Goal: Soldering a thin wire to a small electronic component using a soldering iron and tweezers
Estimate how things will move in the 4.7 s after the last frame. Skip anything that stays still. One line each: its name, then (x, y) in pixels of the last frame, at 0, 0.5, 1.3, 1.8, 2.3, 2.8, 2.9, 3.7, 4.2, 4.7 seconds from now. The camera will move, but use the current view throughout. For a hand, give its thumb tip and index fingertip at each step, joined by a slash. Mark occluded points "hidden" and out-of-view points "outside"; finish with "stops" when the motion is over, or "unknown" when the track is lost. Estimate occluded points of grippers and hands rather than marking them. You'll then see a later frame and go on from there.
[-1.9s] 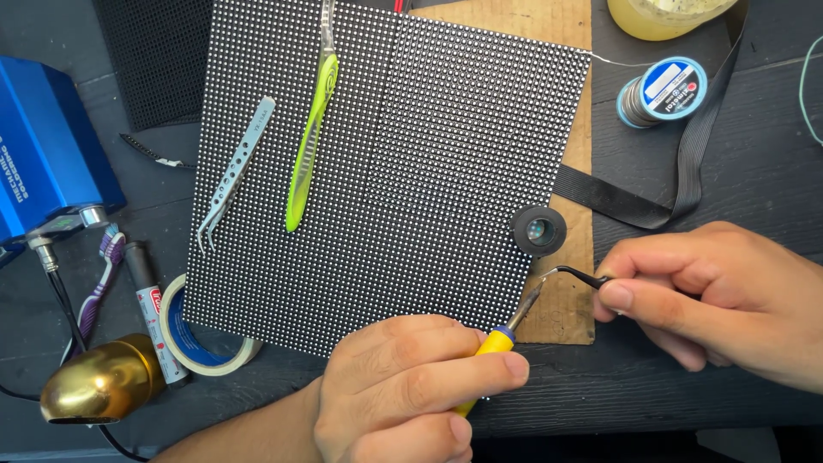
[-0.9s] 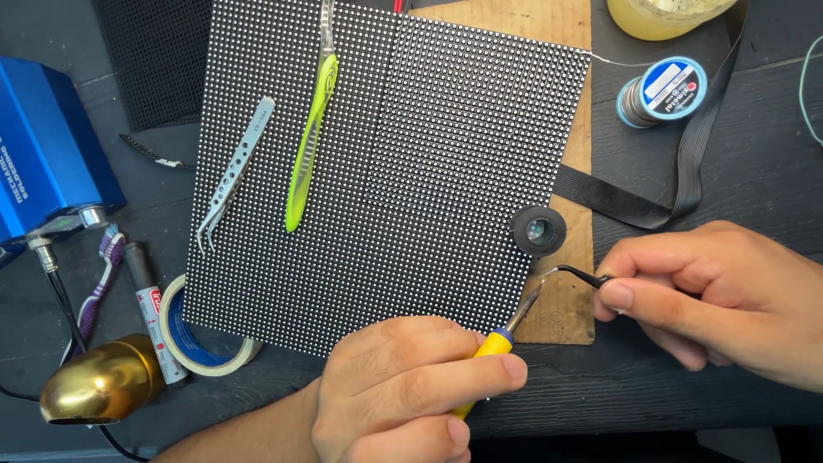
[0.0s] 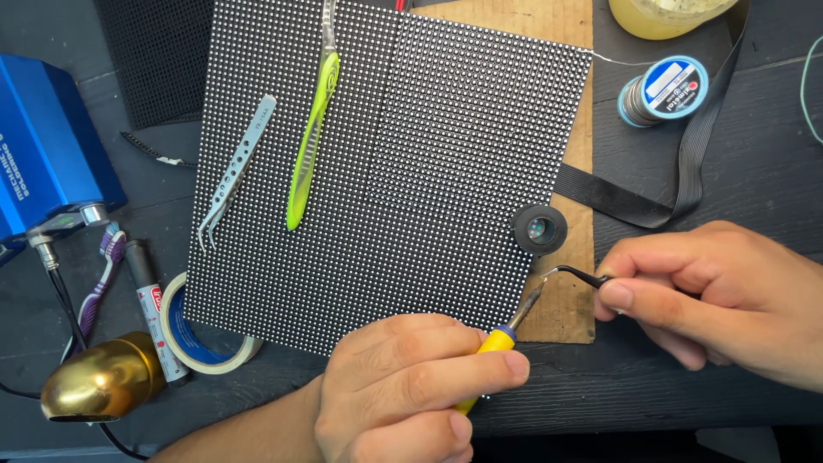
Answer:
yellow and blue soldering iron: (495, 343) (494, 344) (487, 353) (421, 437) (379, 455) (384, 394) (395, 381) (430, 364) stops
black curved tweezers: (599, 282) (598, 282) (628, 292) (581, 287) stops
blue solder wire spool: (664, 91) (664, 91) (664, 91) (664, 91) (659, 129) (663, 258) (662, 263) (644, 267) stops
left hand: (459, 428)/(446, 428) (460, 427)/(446, 428) (455, 451)/(436, 434) outside/(395, 456) outside (363, 441)/(367, 407) (372, 427)/(381, 402) (408, 419)/(407, 396) (416, 410)/(408, 399) (419, 413)/(411, 395)
right hand: (610, 291)/(606, 333) (612, 293)/(604, 330) (616, 303)/(622, 270) (622, 149)/(661, 65) (632, 164)/(661, 91) (579, 242)/(560, 241) (578, 250)/(554, 249) (576, 257)/(546, 249) stops

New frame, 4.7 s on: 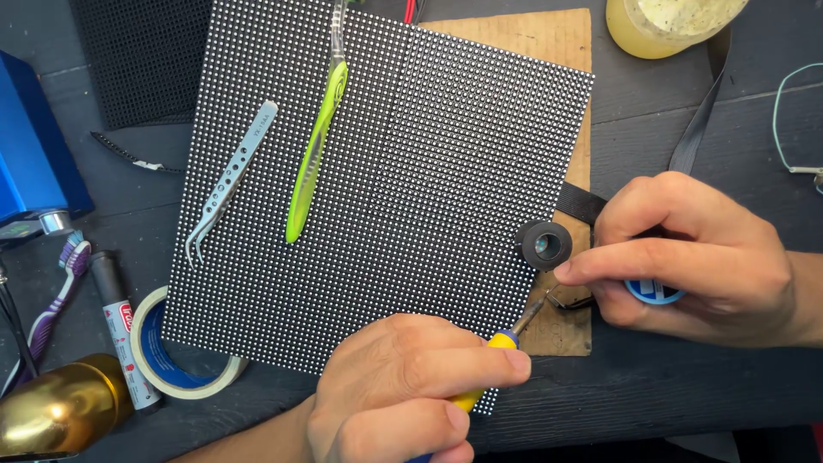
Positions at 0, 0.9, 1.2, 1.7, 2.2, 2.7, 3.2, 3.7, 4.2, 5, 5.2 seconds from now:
black curved tweezers: (584, 302) (584, 302) (584, 302) (599, 305) (622, 290) (608, 307) (606, 304) stops
blue solder wire spool: (655, 289) (709, 121) (690, 108) (683, 112) stops
left hand: (465, 443)/(448, 423) (465, 440)/(448, 420) (468, 438)/(450, 425) (470, 428)/(448, 418) (469, 446)/(451, 422) (469, 446)/(452, 420) (473, 437)/(455, 418) (475, 439)/(458, 414) stops
right hand: (592, 277)/(566, 265) (645, 98)/(641, 88) (614, 94)/(631, 75) (604, 313)/(612, 284) (632, 299)/(642, 302) (596, 304)/(616, 325) stops

